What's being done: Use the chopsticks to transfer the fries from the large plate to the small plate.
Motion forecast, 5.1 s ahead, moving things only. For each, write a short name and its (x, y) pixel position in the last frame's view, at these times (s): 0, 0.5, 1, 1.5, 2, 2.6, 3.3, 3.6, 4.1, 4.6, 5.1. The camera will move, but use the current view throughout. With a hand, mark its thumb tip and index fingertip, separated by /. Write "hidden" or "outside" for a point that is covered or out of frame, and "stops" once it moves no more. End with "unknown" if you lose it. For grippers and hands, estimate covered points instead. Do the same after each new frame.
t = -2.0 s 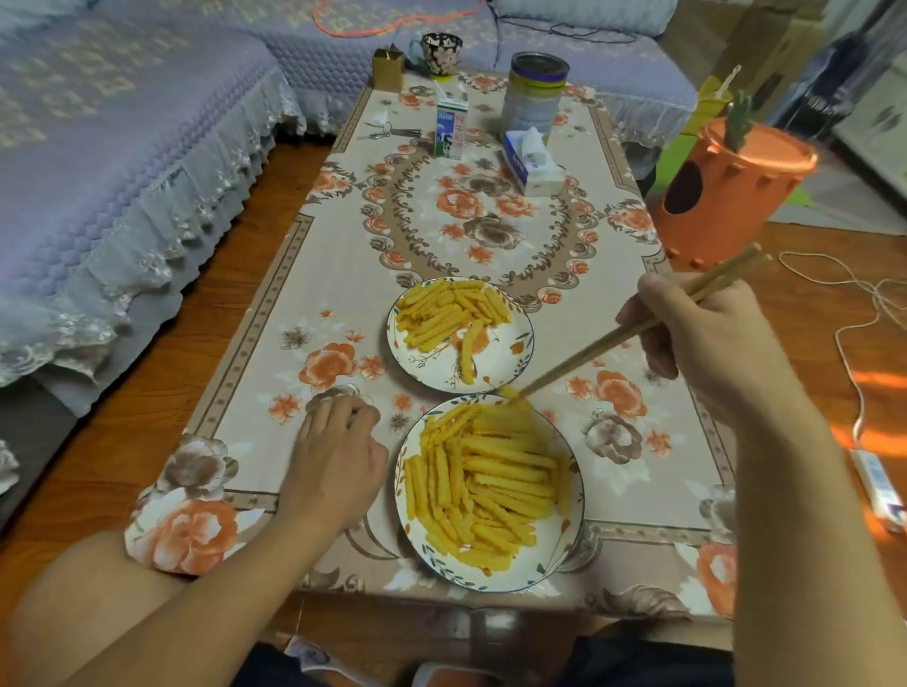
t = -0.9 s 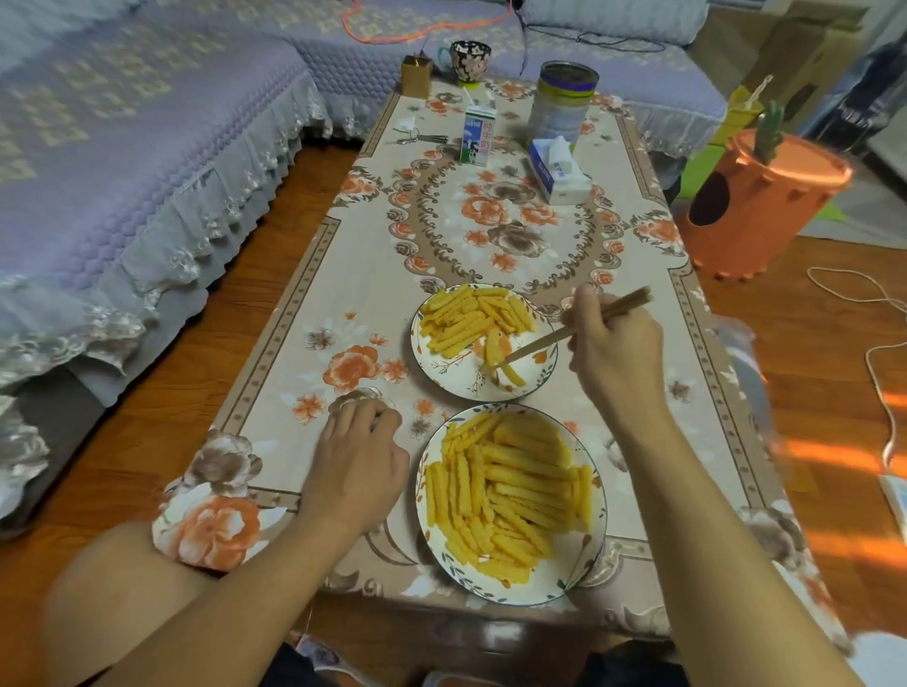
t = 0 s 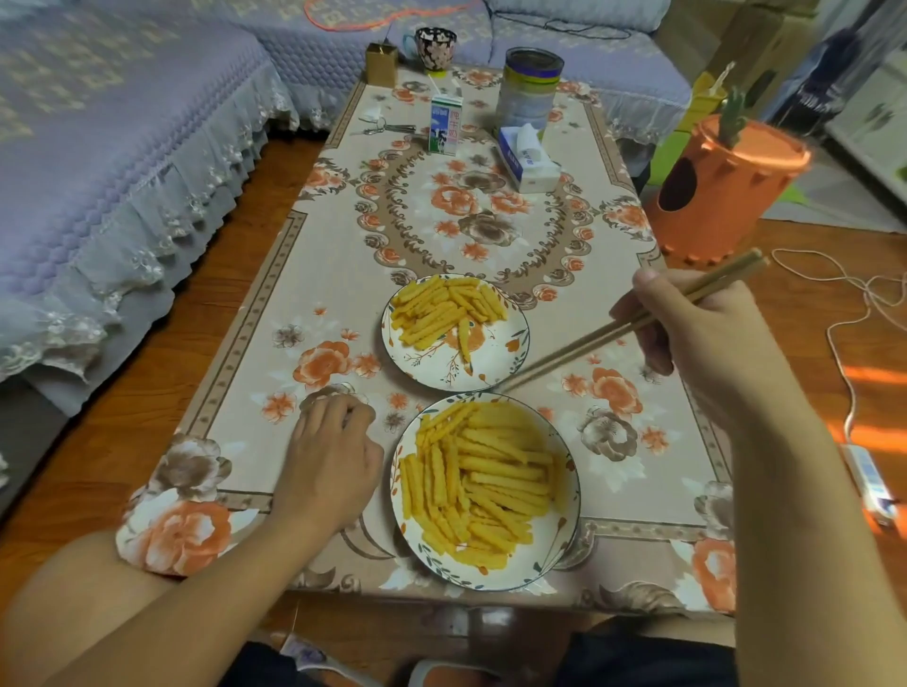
pair of wooden chopsticks: (632, 322) (515, 313) (671, 399) (690, 490) (584, 321) (574, 319) (608, 318) (578, 411) (636, 358) (553, 343) (578, 340)
long crinkle-cut fry: (465, 340) (469, 347) (558, 531) hidden hidden hidden hidden hidden hidden hidden hidden
crinkle-cut fry: hidden hidden hidden hidden (503, 317) (495, 330) (500, 331) (470, 499) hidden hidden hidden
left hand: (363, 439)/(364, 425) (364, 438)/(365, 423) (362, 438)/(364, 421) (360, 439)/(362, 424) (367, 426)/(364, 428) (378, 395)/(378, 388) (386, 403)/(383, 401) (386, 410)/(380, 409) (383, 411)/(382, 407) (377, 404)/(379, 402) (382, 408)/(378, 412)
right hand: (641, 268)/(613, 314) (516, 270)/(512, 321) (706, 333)/(647, 394) (699, 433)/(659, 477) (592, 285)/(567, 311) (591, 283)/(558, 312) (643, 278)/(596, 311) (583, 340)/(565, 408) (648, 304)/(613, 355) (556, 318)/(540, 340) (595, 308)/(568, 334)

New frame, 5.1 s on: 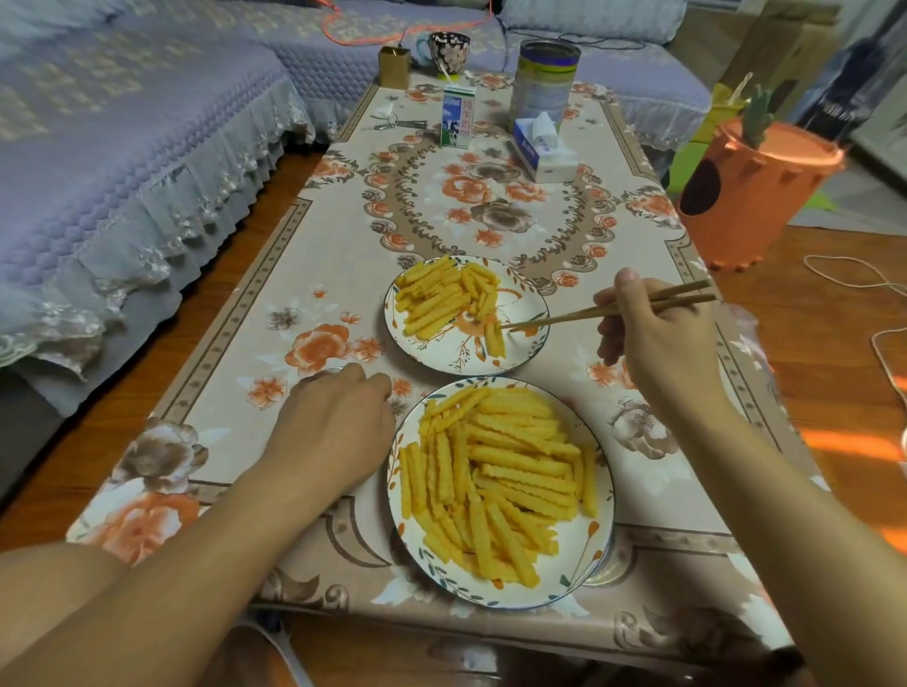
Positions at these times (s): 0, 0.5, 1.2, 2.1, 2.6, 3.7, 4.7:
pair of wooden chopsticks: (609, 309) (641, 297) (665, 307) (600, 412) (568, 435) (631, 296) (597, 320)
crinkle-cut fry: (490, 339) (490, 339) (490, 339) (460, 522) hidden hidden hidden
right hand: (630, 268)/(596, 304) (685, 233)/(620, 290) (684, 253)/(639, 307) (582, 345)/(563, 421) (551, 355)/(542, 435) (663, 271)/(624, 288) (618, 269)/(579, 315)

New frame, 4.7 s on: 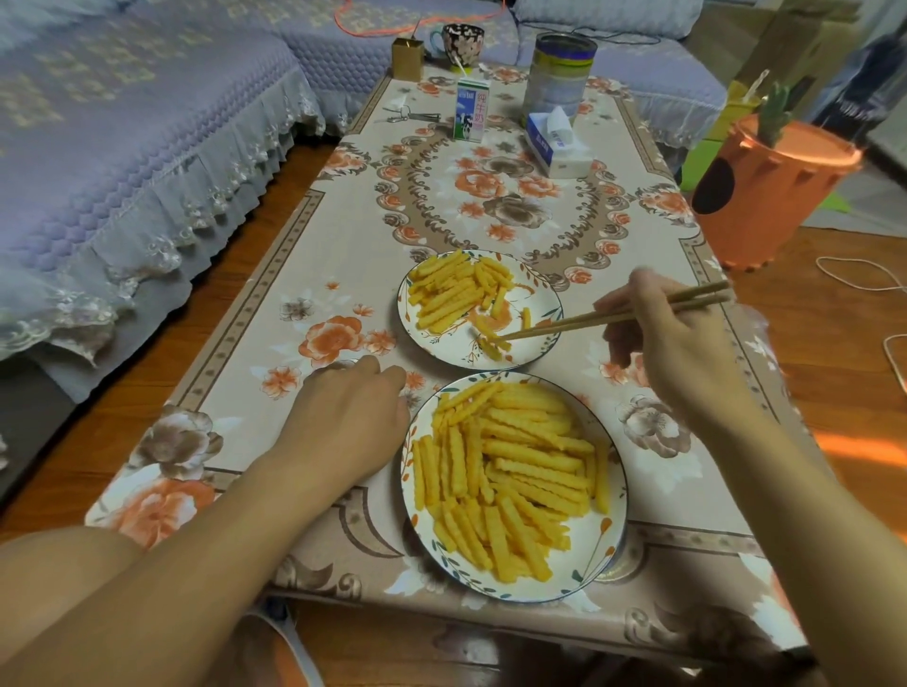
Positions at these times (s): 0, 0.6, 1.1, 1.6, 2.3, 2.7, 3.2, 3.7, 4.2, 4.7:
pair of wooden chopsticks: (615, 316) (606, 410) (641, 299) (650, 303) (622, 298) (608, 293) (635, 348) (568, 229) (541, 229) (558, 237)
small fry piece: (526, 320) (526, 320) (526, 320) (480, 420) hidden hidden hidden hidden hidden hidden
small fry piece: (489, 348) (489, 348) (489, 348) (489, 348) (489, 348) (496, 346) (508, 468) hidden hidden hidden
short crinkle-cut fry: hidden hidden hidden hidden hidden hidden hidden hidden (480, 304) (497, 318)
left hand: (401, 384)/(393, 383) (401, 382)/(392, 381) (402, 385)/(391, 382) (398, 381)/(394, 380) (388, 394)/(387, 394) (392, 384)/(389, 384) (392, 385)/(392, 383) (393, 387)/(397, 382) (379, 395)/(386, 397) (383, 395)/(393, 393)
right hand: (638, 266)/(597, 311) (583, 333)/(583, 421) (663, 259)/(628, 288) (682, 214)/(652, 284) (642, 240)/(605, 291) (626, 236)/(588, 292) (618, 278)/(611, 347) (589, 151)/(563, 213) (550, 150)/(541, 210) (568, 179)/(556, 227)

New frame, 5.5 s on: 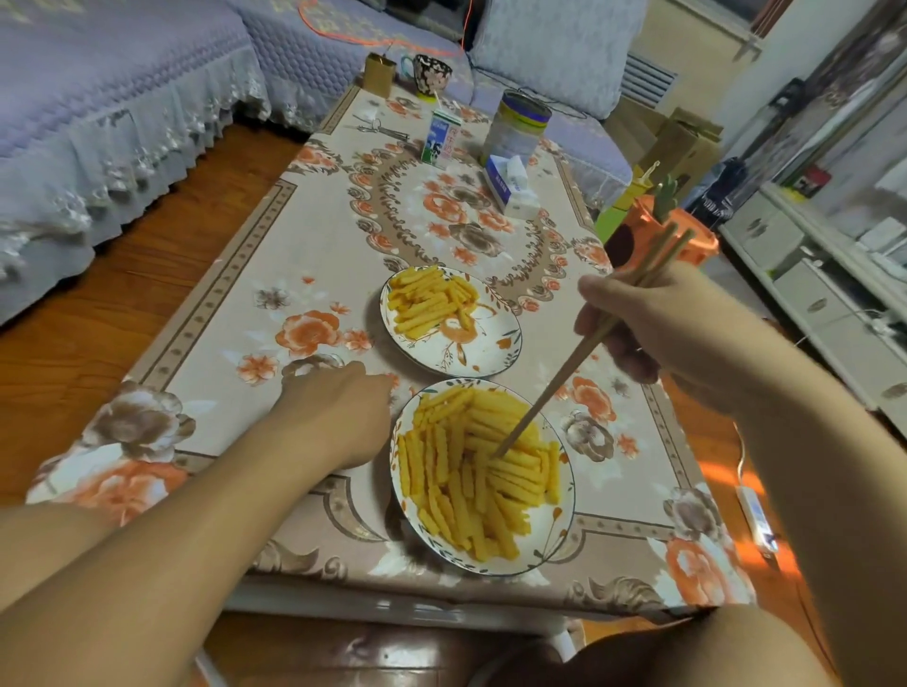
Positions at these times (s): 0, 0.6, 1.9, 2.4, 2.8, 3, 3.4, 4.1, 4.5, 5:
pair of wooden chopsticks: (591, 343) (512, 276) (541, 273) (554, 281) (627, 401) (630, 431) (632, 316) (541, 273) (664, 364) (709, 461)
small fry piece: hidden hidden (467, 304) (488, 327) (518, 502) hidden hidden hidden hidden hidden
crinkle-cut fry: hidden hidden hidden hidden hidden hidden hidden (482, 296) (549, 391) (599, 538)
left hand: (378, 398)/(381, 392) (359, 397)/(366, 399) (367, 416)/(375, 401) (366, 411)/(374, 394) (368, 407)/(377, 393) (366, 406)/(376, 396) (349, 396)/(343, 381) (346, 389)/(341, 379) stops
right hand: (582, 279)/(582, 333) (517, 232)/(506, 276) (552, 236)/(536, 266) (569, 229)/(549, 275) (644, 320)/(622, 387) (635, 361)/(620, 419) (660, 271)/(618, 306) (558, 233)/(527, 266) (712, 316)/(655, 355) (740, 395)/(692, 452)

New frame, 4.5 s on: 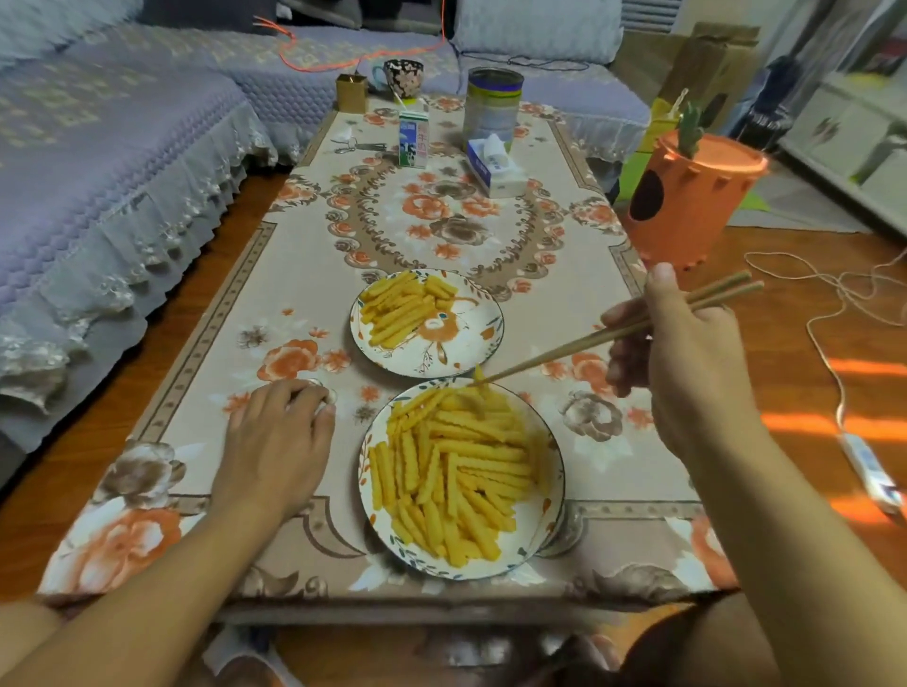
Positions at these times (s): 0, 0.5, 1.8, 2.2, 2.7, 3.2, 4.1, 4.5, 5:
pair of wooden chopsticks: (619, 331) (670, 437) (509, 279) (499, 289) (551, 274) (556, 378) (513, 297) (535, 284) (541, 389)
large leaf-patterned plate of fries: (461, 477) (461, 477) (426, 488) (397, 483) (409, 477) (409, 475) (431, 482) stops
crinkle-cut fry: (482, 387) (536, 542) (455, 483) (455, 483) (455, 483) hidden hidden hidden hidden
left hand: (322, 408)/(323, 400) (326, 412)/(322, 402) (335, 427)/(318, 448) (306, 425)/(290, 446) (320, 415)/(304, 439) (324, 415)/(318, 434) (335, 430)/(354, 445) (336, 426)/(361, 436) (342, 425)/(359, 431)
right hand: (663, 266)/(607, 324) (691, 355)/(653, 429) (512, 248)/(497, 273) (501, 259)/(494, 290) (586, 226)/(540, 265) (576, 286)/(566, 352) (519, 268)/(501, 289) (551, 240)/(523, 278) (527, 323)/(542, 368)

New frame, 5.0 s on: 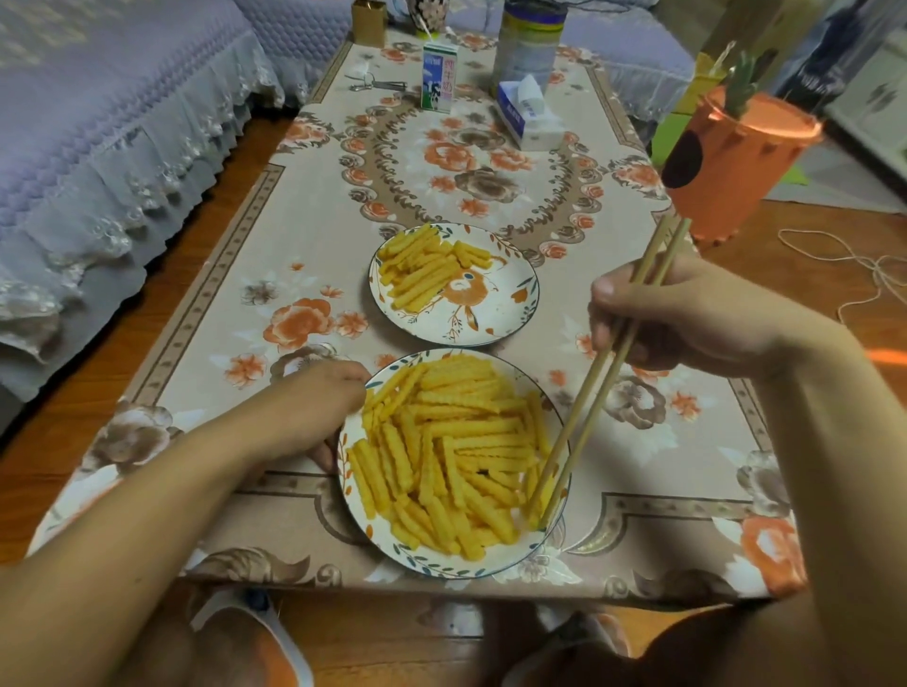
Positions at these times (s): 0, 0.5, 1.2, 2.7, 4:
pair of wooden chopsticks: (604, 373) (610, 250) (600, 229) (580, 382) (560, 260)
right hand: (595, 292)/(603, 347) (634, 207)/(597, 242) (633, 183)/(579, 223) (553, 295)/(566, 361) (572, 230)/(547, 255)

